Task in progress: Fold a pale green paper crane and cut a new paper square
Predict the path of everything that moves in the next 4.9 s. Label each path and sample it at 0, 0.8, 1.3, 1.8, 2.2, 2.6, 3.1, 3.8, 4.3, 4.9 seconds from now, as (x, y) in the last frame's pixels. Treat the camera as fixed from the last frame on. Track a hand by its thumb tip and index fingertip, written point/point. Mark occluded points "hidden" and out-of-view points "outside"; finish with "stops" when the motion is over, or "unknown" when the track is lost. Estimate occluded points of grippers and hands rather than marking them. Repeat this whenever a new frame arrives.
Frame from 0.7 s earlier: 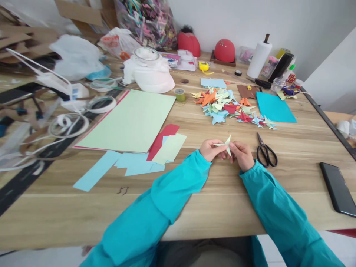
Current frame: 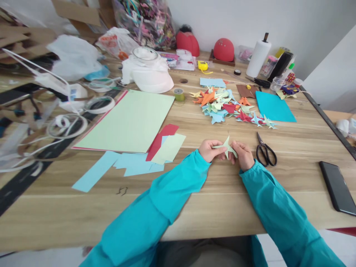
left hand: (231, 149)/(226, 151) (230, 149)/(226, 150) (230, 149)/(226, 150) (229, 147)/(224, 150) (224, 139)/(222, 143) (229, 153)/(232, 143) (228, 147)/(228, 142) stops
right hand: (232, 141)/(230, 155) (229, 143)/(230, 154) (233, 141)/(229, 153) (228, 144)/(231, 154) (230, 142)/(232, 151) (228, 143)/(231, 148) (238, 141)/(226, 149) (228, 145)/(229, 146) (226, 147)/(230, 144) (226, 148)/(228, 146)

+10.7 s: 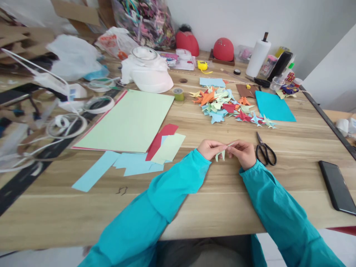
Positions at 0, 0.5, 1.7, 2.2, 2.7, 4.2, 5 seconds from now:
left hand: (229, 148)/(228, 149) (229, 148)/(227, 148) (229, 149)/(227, 148) (229, 148)/(227, 148) (228, 149)/(227, 149) (223, 151)/(221, 153) (223, 151)/(221, 153)

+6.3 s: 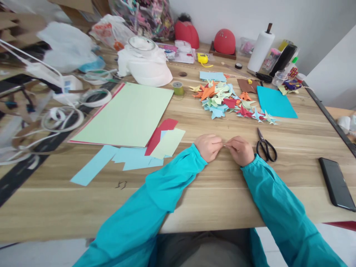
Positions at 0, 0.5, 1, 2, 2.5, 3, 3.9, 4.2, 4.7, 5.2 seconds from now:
left hand: (223, 146)/(220, 149) (225, 147)/(225, 145) (222, 144)/(222, 146) (223, 145)/(222, 147) (223, 145)/(223, 147) (225, 144)/(223, 143) (225, 143)/(225, 143) (226, 143)/(226, 143) (226, 142)/(225, 143) (223, 139)/(223, 135)
right hand: (226, 145)/(225, 149) (228, 144)/(224, 145) (226, 145)/(223, 147) (225, 146)/(221, 147) (226, 146)/(223, 145) (225, 144)/(226, 143) (226, 143)/(227, 143) (226, 144)/(227, 144) (225, 145)/(227, 142) (231, 140)/(232, 138)

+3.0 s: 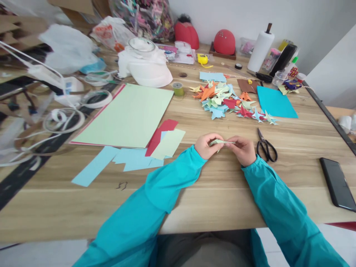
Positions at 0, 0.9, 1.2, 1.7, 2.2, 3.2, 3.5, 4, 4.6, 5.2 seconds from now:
pale green paper crane: (220, 142) (219, 141) (219, 142) (221, 142) (223, 139) (224, 146) (223, 148) (222, 150) (224, 146) (228, 140)
left hand: (225, 144)/(224, 144) (225, 143)/(225, 143) (226, 143)/(226, 143) (226, 143)/(226, 143) (223, 140)/(223, 135) (227, 145)/(227, 143) (227, 144)/(227, 146) (227, 145)/(225, 149) (226, 144)/(226, 146) (225, 140)/(224, 140)
right hand: (225, 144)/(226, 143) (226, 143)/(227, 143) (226, 145)/(227, 145) (225, 145)/(227, 142) (231, 140)/(232, 139) (225, 146)/(225, 146) (223, 149)/(226, 148) (224, 150)/(227, 151) (226, 145)/(226, 142) (232, 138)/(233, 139)

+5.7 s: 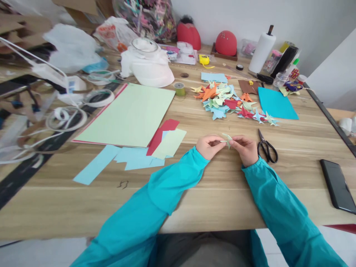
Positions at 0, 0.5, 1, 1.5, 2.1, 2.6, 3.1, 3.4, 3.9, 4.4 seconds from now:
pale green paper crane: (228, 140) (226, 143) (226, 144) (226, 144) (232, 144) (232, 145) (230, 149) (229, 143) (227, 140) (224, 140)
left hand: (227, 144)/(226, 143) (229, 145)/(226, 145) (227, 142)/(223, 147) (225, 138)/(224, 146) (230, 147)/(228, 147) (231, 150)/(227, 151) (231, 153)/(226, 152) (229, 146)/(224, 145) (230, 142)/(224, 137) (230, 142)/(225, 139)
right hand: (228, 143)/(230, 140) (228, 144)/(228, 143) (227, 146)/(227, 145) (227, 145)/(227, 144) (226, 146)/(230, 144) (227, 145)/(231, 147) (232, 140)/(231, 145) (236, 138)/(235, 136) (232, 139)/(237, 139) (229, 141)/(235, 141)

